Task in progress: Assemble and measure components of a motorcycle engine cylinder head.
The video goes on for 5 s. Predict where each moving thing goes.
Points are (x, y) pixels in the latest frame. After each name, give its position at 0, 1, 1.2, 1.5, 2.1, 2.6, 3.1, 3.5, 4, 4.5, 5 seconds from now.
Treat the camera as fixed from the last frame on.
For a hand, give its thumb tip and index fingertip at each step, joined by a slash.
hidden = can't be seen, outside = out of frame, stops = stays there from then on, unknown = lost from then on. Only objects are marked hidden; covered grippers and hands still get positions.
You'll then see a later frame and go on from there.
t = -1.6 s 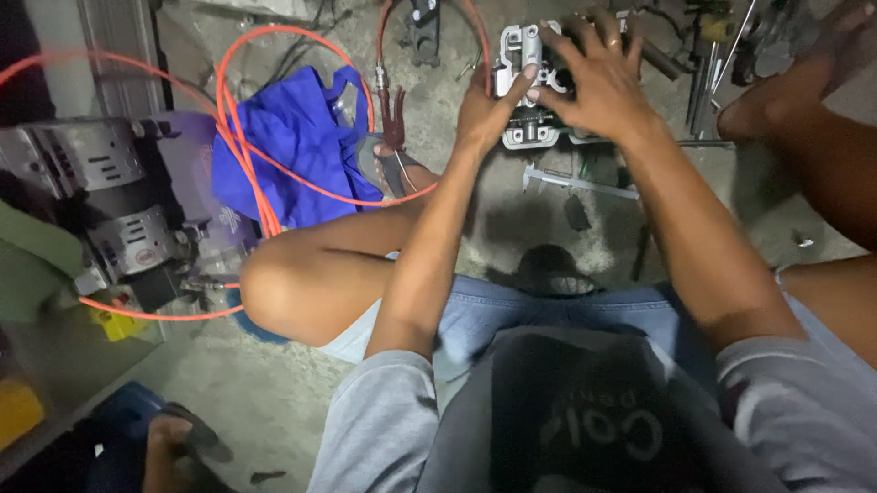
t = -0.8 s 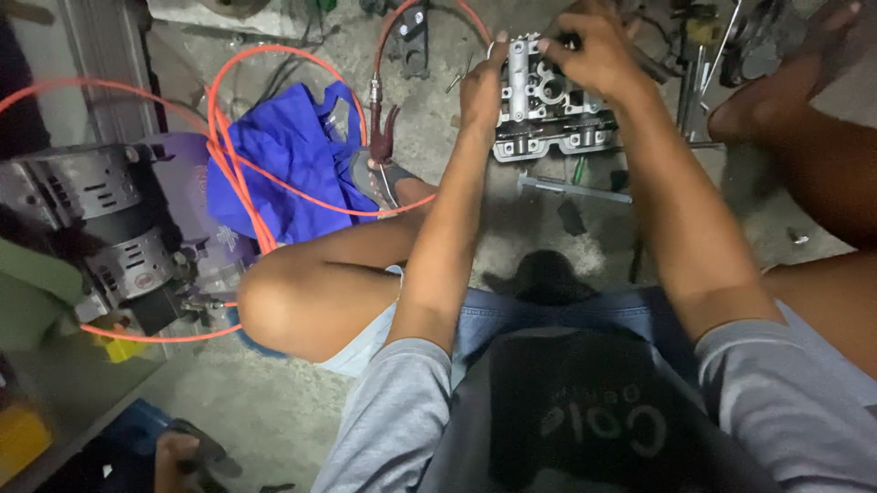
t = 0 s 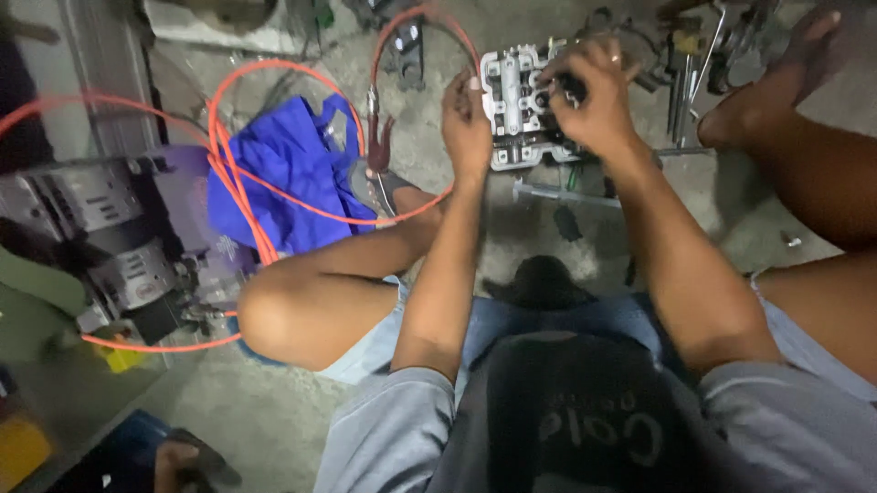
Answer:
silver engine cylinder head: (541, 105) (532, 95) (528, 98) (506, 101) (511, 111) (522, 124) (527, 127) (550, 114) (552, 99) (556, 94) (523, 116)
left hand: (473, 85)/(468, 73) (504, 125)/(501, 117) (503, 128)/(498, 119) (494, 111)/(489, 103) (498, 98)/(484, 94) (505, 107)/(480, 102) (514, 99)/(488, 108) (513, 91)/(485, 77) (506, 96)/(475, 82) (512, 96)/(476, 84) (468, 81)/(473, 80)
right hand: (556, 90)/(547, 82) (542, 100)/(540, 101) (523, 103)/(530, 101) (506, 101)/(559, 28) (501, 77)/(563, 24) (499, 73)/(555, 27) (517, 65)/(532, 25) (607, 171)/(613, 164) (558, 161)/(566, 165) (551, 144)/(557, 152) (619, 135)/(626, 139)

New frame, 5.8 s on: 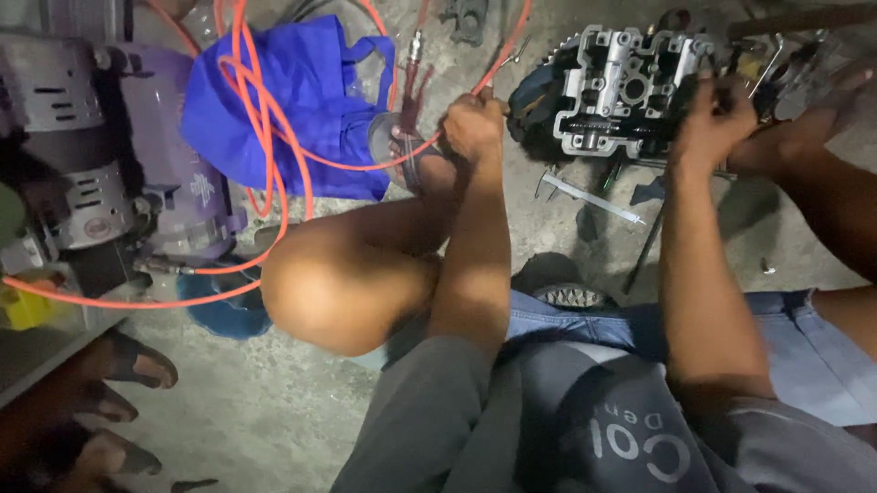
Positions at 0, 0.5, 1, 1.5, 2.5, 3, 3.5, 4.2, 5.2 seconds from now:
silver engine cylinder head: (634, 93) (634, 93) (634, 93) (634, 93) (634, 93) (634, 93) (634, 93) (634, 93) (560, 98)
small open-end wrench: (718, 90) (668, 111) (647, 124) (644, 127) (636, 130) (611, 129) (626, 92) (645, 12) (587, 47)
small silver bolt: (513, 58) hidden hidden hidden hidden hidden outside (696, 103) hidden
orange air hose with blow gun: (349, 167) (328, 156) (299, 172) stops
left hand: (492, 93)/(488, 104) (488, 88)/(472, 82) (468, 66)/(467, 80) (468, 78)/(464, 79) (458, 50)/(448, 38) (439, 45)/(450, 60) (491, 16)/(493, 14) (582, 26)/(579, 34) (538, 76)/(503, 68)
right hand: (710, 73)/(706, 76) (658, 94)/(660, 92) (635, 111)/(629, 122) (632, 107)/(629, 123) (625, 115)/(617, 134) (599, 126)/(612, 120) (612, 92)/(627, 76) (617, 34)/outside (583, 65)/(582, 50)

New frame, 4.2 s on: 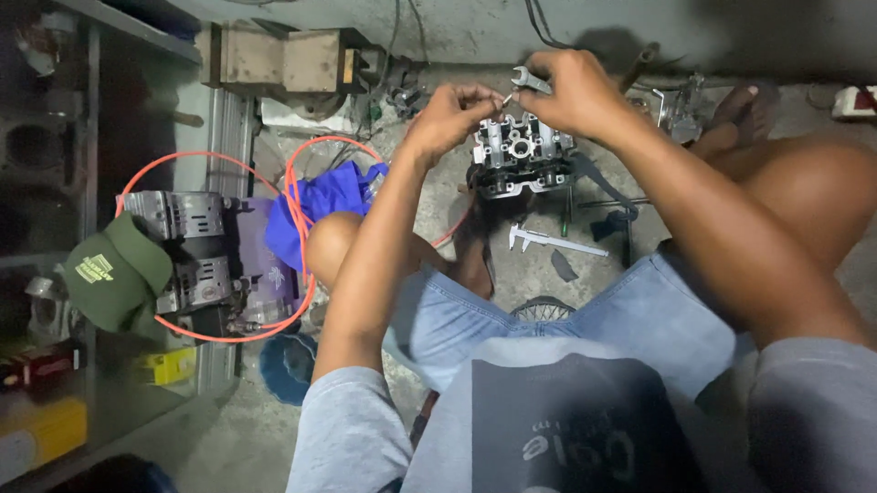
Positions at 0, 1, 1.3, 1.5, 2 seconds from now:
silver engine cylinder head: (522, 153) (542, 163) stops
small open-end wrench: (534, 82) (545, 122) (547, 124) (544, 132) (538, 128)
left hand: (500, 102)/(504, 107) (518, 151)/(499, 155) stops
right hand: (518, 98)/(529, 63) (546, 134)/(543, 125) (546, 138)/(540, 128) (551, 144)/(544, 133) (545, 151)/(537, 124)

